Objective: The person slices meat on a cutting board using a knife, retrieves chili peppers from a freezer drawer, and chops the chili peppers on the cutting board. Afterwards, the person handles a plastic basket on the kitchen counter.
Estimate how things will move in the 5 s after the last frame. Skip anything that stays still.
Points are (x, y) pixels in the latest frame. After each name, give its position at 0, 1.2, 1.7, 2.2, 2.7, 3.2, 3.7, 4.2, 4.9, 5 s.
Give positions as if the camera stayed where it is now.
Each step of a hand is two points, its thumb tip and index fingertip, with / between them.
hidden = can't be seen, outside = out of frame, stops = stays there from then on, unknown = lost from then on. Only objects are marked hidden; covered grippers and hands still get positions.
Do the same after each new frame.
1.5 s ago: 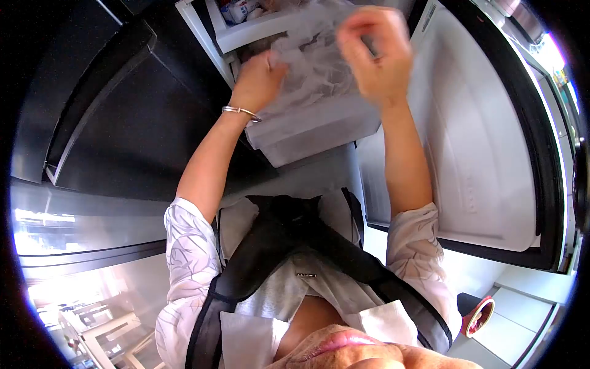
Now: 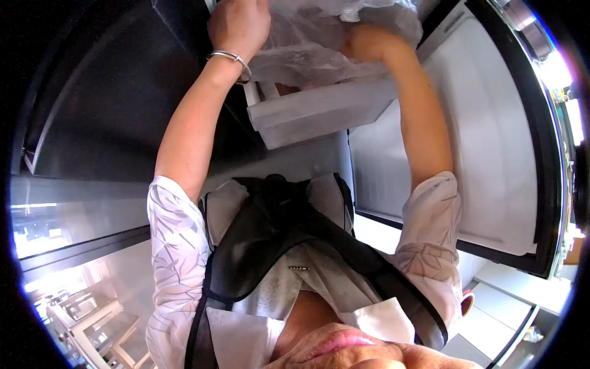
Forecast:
clear plastic bag: (318, 42) hidden hidden hidden (496, 46) hidden hidden (521, 35) (466, 2) (479, 17)
right hand: (346, 47)/(354, 41) outside outside unknown

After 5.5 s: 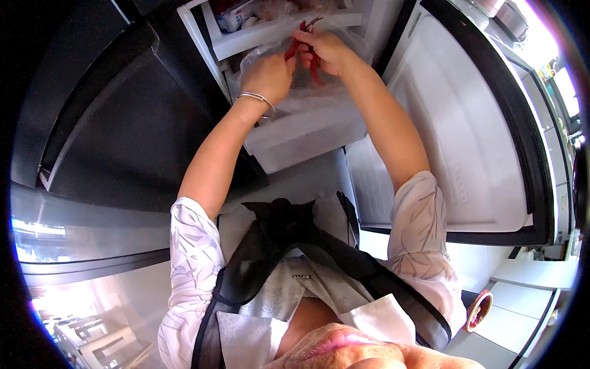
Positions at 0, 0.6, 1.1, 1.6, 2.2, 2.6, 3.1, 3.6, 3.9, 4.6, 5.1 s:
clear plastic bag: (309, 81) (272, 84) (310, 105) (305, 102) (321, 98) (309, 64) (309, 64) (309, 64) (309, 64) hidden hidden
translucent freezer drawer: (306, 132) (306, 132) (306, 132) (306, 132) (306, 132) (306, 132) (281, 90) (212, 78) (212, 68) hidden hidden
freezer door with white lining: (466, 138) (466, 138) (466, 138) (466, 138) (466, 138) (466, 138) (466, 138) (466, 138) (466, 138) outside (437, 168)
bunch of red chili peppers: (306, 48) (243, 70) (314, 106) (331, 116) (366, 139) (414, 135) (326, 185) (291, 204) (351, 227) (391, 158) (470, 267)
left hand: (292, 62)/(281, 66) (265, 83)/(251, 83) (310, 137)/(305, 130) (300, 124)/(304, 111) (312, 121)/(303, 109) (388, 152)/(396, 138) (298, 132)/(314, 118) (233, 83)/(234, 74) (241, 68)/(242, 65) (388, 22)/(398, 20) (429, 182)/(426, 170)
right hand: (292, 32)/(292, 40) (262, 35)/(255, 42) (302, 74)/(303, 72) (339, 65)/(331, 75) (377, 105)/(364, 112) (393, 123)/(387, 130) (321, 181)/(323, 188) (288, 201)/(291, 206) (344, 231)/(349, 235) (389, 165)/(389, 169) (465, 263)/(465, 268)

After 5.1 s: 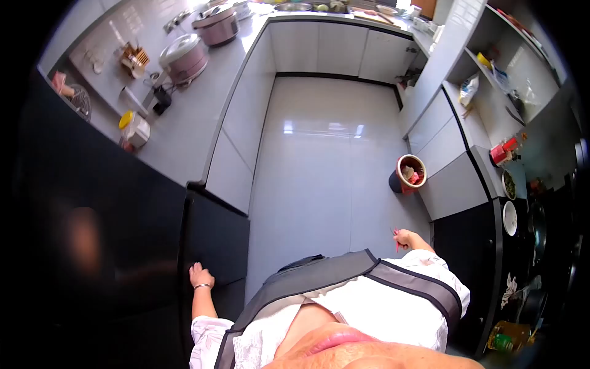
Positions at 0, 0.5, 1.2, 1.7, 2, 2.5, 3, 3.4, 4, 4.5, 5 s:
freezer door with white lining: (217, 254) (223, 211) hidden hidden hidden hidden hidden hidden hidden hidden hidden
bunch of red chili peppers: (396, 240) (347, 137) (370, 21) (361, 7) (364, 6) (368, 7) (367, 8) (364, 6) (367, 7) (372, 6) (366, 2)
cleaver with wooden handle: hidden (387, 18) (387, 18) (387, 18) (387, 18) (387, 18) (387, 18) (386, 18) (366, 11) (382, 15) (381, 15)
pile of sliced raw meat: hidden (371, 11) (371, 11) (371, 11) (371, 11) (371, 11) (371, 11) (371, 11) (371, 11) (383, 10) (381, 10)
left hand: (211, 277)/(205, 271) (228, 213)/(227, 220) (368, 25)/(369, 31) (358, 8)/(360, 10) (365, 5)/(365, 7) (367, 6)/(369, 9) (363, 7)/(362, 8) (364, 6)/(361, 5) (365, 7)/(367, 7) (369, 6)/(372, 6) (362, 1)/(363, 1)
right hand: (393, 238)/(398, 243) (340, 132)/(346, 138) (366, 17)/(367, 23) (364, 6)/(361, 7) (364, 7)/(364, 9) (368, 7)/(367, 9) (383, 7)/(383, 6) (387, 13)/(388, 11) (372, 4)/(371, 4) (381, 8)/(382, 8) (380, 8)/(381, 9)

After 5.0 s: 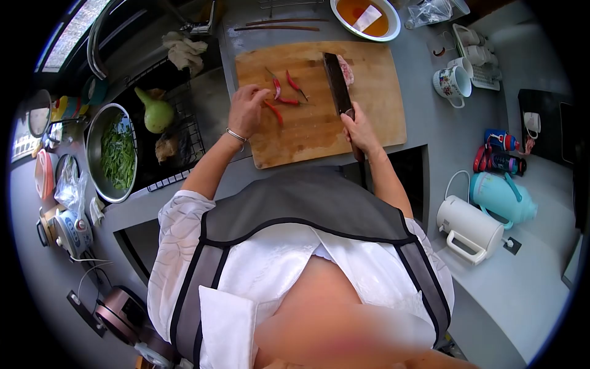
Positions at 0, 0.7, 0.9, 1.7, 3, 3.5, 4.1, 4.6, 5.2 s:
bunch of red chili peppers: (281, 97) (293, 114) (289, 124) (299, 137) (300, 141) (302, 143) (304, 144) (304, 144) (303, 139)
cleaver with wooden handle: (339, 89) (331, 93) (311, 108) (298, 110) (284, 121) (285, 123) (292, 116) (282, 118) (322, 98)
left hand: (265, 100)/(268, 94) (289, 128)/(288, 118) (286, 128)/(279, 121) (295, 141)/(294, 138) (300, 144)/(299, 139) (301, 144)/(299, 141) (296, 145)/(295, 140) (300, 142)/(298, 138) (295, 139)/(291, 136)
right hand: (342, 115)/(342, 107) (351, 128)/(348, 116) (342, 138)/(336, 125) (326, 135)/(321, 123) (315, 141)/(308, 132) (313, 141)/(306, 130) (321, 136)/(314, 126) (311, 138)/(306, 127) (342, 130)/(340, 121)

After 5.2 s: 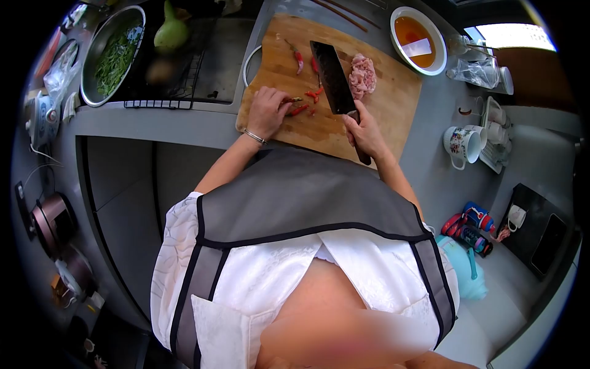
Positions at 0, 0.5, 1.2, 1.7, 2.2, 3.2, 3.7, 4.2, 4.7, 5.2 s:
cleaver with wooden handle: (336, 83) (327, 84) (333, 84) (337, 84) (338, 85) (342, 97) (360, 125) (288, 238) (293, 293) (291, 300)
chili stem end: (293, 100) (286, 98) (289, 101) (291, 98) (289, 97) (263, 88) (335, 107) (259, 235) (348, 304) hidden
left hand: (290, 104)/(288, 99) (283, 101)/(282, 95) (287, 102)/(285, 101) (290, 99)/(286, 96) (289, 98)/(286, 90) (248, 84)/(266, 77) (319, 106)/(322, 94) (252, 233)/(253, 234) (348, 302)/(349, 304) (361, 284)/(363, 282)

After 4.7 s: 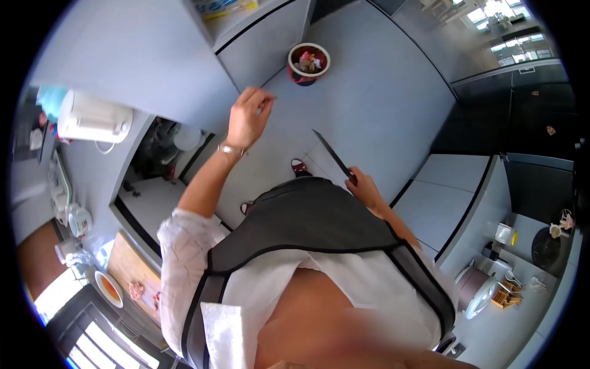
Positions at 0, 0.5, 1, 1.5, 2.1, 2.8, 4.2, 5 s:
bunch of red chili peppers: (158, 299) (158, 299) (158, 299) (119, 246) (108, 247) (113, 249) (115, 258) (119, 256)
cleaver with wooden handle: (336, 157) (351, 156) (267, 161) (130, 222) (123, 238) (132, 242) (134, 250) (135, 248)
left hand: (270, 100)/(271, 97) (268, 79)/(264, 80) (154, 231)/(144, 229) (141, 232)/(139, 233) (132, 231)/(130, 232) (137, 234)/(135, 234) (139, 238)/(137, 237) (143, 239)/(141, 239)
right hand: (347, 182)/(349, 172) (357, 183)/(360, 175) (292, 180)/(289, 168) (147, 221)/(144, 213) (126, 221)/(123, 220) (135, 225)/(132, 225) (135, 231)/(132, 232) (138, 231)/(134, 231)

